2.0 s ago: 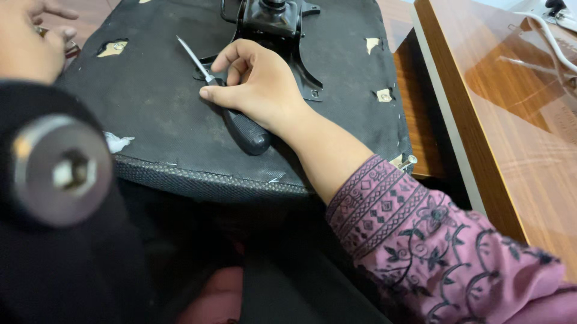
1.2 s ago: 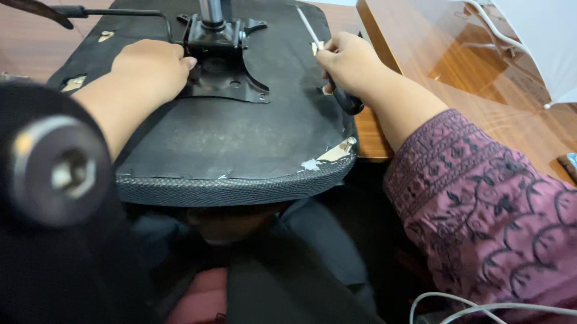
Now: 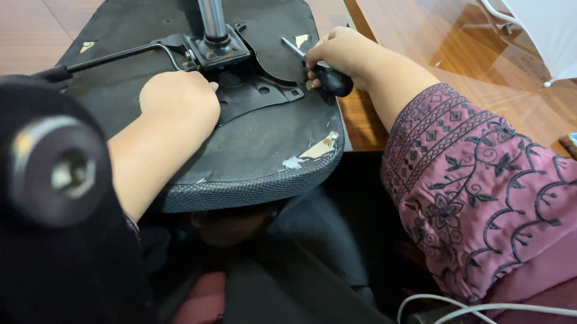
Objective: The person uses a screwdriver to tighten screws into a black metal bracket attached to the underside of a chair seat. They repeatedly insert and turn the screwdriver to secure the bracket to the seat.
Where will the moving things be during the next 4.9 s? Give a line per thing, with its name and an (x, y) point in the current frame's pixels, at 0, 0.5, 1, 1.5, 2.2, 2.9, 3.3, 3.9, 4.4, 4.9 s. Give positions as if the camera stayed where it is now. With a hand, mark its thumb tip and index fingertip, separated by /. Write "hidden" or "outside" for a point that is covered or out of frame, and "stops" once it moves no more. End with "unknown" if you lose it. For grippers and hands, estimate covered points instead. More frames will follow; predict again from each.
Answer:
black-handled screwdriver: (319, 69) (313, 67) (315, 67) (313, 41) (324, 23) (316, 12) (312, 9) (294, 25) (299, 26) (304, 26)
black metal bracket with chrome cylinder: (221, 59) (223, 61) (225, 58) (226, 60) (229, 62) (211, 53) (211, 55) (223, 61) (234, 64) (243, 67)
black chair seat: (200, 86) (205, 85) (213, 80) (234, 78) stops
left hand: (216, 86)/(192, 107) (216, 88)/(197, 99) (210, 87)/(199, 103) (221, 96)/(203, 107) (291, 97)/(278, 70) (275, 81)/(262, 59) (275, 85)/(264, 63) (284, 103)/(277, 80) (297, 110)/(289, 86) (310, 110)/(298, 86)
right hand: (309, 63)/(311, 62) (311, 67)/(309, 64) (310, 55)/(312, 53) (321, 45)/(324, 31) (315, 25)/(329, 16) (307, 9)/(323, 1) (303, 6)/outside (277, 37)/(293, 10) (285, 37)/(299, 8) (290, 36)/(302, 12)

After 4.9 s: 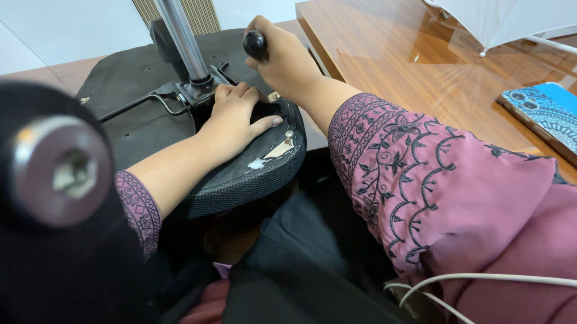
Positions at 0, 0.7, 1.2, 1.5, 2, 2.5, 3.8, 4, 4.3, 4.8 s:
black-handled screwdriver: (256, 50) (266, 49) (295, 35) (294, 28) (258, 18) (259, 25) (260, 19) (268, 18) (258, 20) (241, 27)
left hand: (278, 124)/(264, 103) (283, 123)/(269, 103) (268, 87)/(266, 65) (278, 92)/(278, 84) (278, 93)/(264, 81) (276, 91)/(262, 67) (278, 92)/(267, 74) (279, 92)/(270, 80) (279, 91)/(268, 82) (279, 93)/(265, 80)
right hand: (246, 60)/(251, 38) (259, 61)/(261, 39) (297, 6)/(306, 12) (287, 2)/(300, 12) (243, 26)/(260, 16) (245, 36)/(257, 22) (247, 27)/(263, 21) (246, 26)/(270, 22) (242, 25)/(273, 29) (234, 29)/(241, 25)

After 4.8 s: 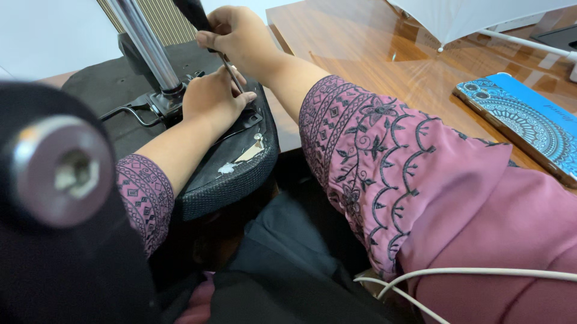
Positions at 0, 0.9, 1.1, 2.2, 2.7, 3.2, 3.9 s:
black-handled screwdriver: (206, 32) (216, 34) (190, 42) (216, 112) stops
left hand: (251, 97)/(236, 85) (240, 69)/(221, 66) (212, 61)/(185, 47) (216, 121)/(230, 113) stops
right hand: (199, 35)/(206, 30) (218, 36)/(214, 27) (208, 63)/(199, 46) (246, 99)/(249, 95) (242, 93)/(244, 89) (241, 94)/(237, 98) (237, 97)/(233, 98)

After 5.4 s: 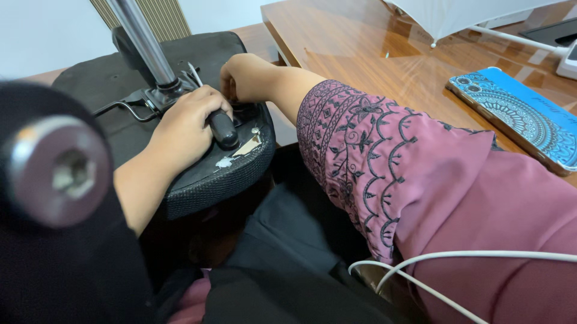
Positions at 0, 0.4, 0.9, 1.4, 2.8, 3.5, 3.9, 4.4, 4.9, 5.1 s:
right hand: (238, 95)/(231, 95) (240, 96)/(243, 89) (241, 94)/(234, 94) (236, 93)/(226, 93) (240, 94)/(230, 93) (240, 97)/(227, 91) (241, 98)/(235, 92) (239, 96)/(231, 94) (237, 97)/(238, 87) (237, 94)/(228, 91)

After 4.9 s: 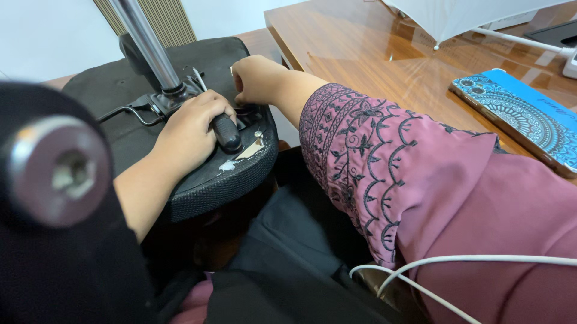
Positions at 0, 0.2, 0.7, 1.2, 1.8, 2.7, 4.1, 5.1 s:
black-handled screwdriver: (217, 114) (217, 115) (217, 116) (216, 115) (217, 115) (231, 114) (221, 109) (196, 58)
small silver screw: hidden hidden (244, 100) (244, 100) hidden hidden (250, 103) (257, 97)
left hand: (219, 126)/(230, 120) (220, 126)/(230, 121) (217, 127)/(228, 121) (216, 127)/(228, 120) (219, 126)/(229, 121) (231, 127)/(242, 115) (240, 109)/(233, 97) (203, 50)/(178, 34)
right hand: (242, 101)/(243, 91) (243, 98)/(234, 94) (237, 93)/(231, 86) (242, 99)/(230, 91) (246, 98)/(238, 92) (247, 103)/(248, 90) (247, 108)/(259, 98) (261, 99)/(254, 87)

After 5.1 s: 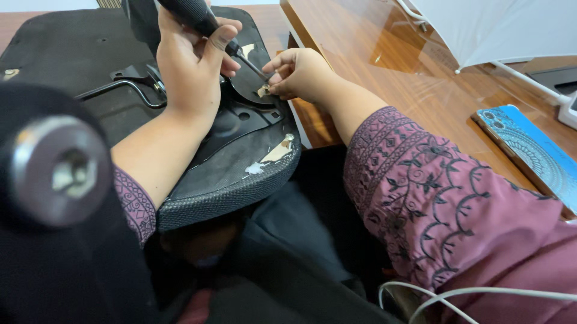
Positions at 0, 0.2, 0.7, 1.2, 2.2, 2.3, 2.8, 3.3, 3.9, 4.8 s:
black-handled screwdriver: (216, 34) (216, 33) (227, 40) (224, 38) (225, 65) (233, 75) (251, 95) stops
left hand: (229, 27)/outside (226, 24)/(196, 4) (243, 42)/(212, 12) (233, 33)/(209, 18) (240, 74)/(240, 60) (245, 78)/(247, 68) (252, 105)/(262, 96) (250, 107)/(262, 100) (252, 108)/(263, 101) (253, 111)/(263, 105)
right hand: (273, 90)/(267, 75) (269, 92)/(266, 77) (265, 94)/(268, 85) (268, 88)/(270, 74) (267, 92)/(271, 79) (266, 92)/(271, 80) (267, 88)/(274, 82) (272, 90)/(278, 83) (267, 88)/(275, 74) (267, 89)/(275, 77)

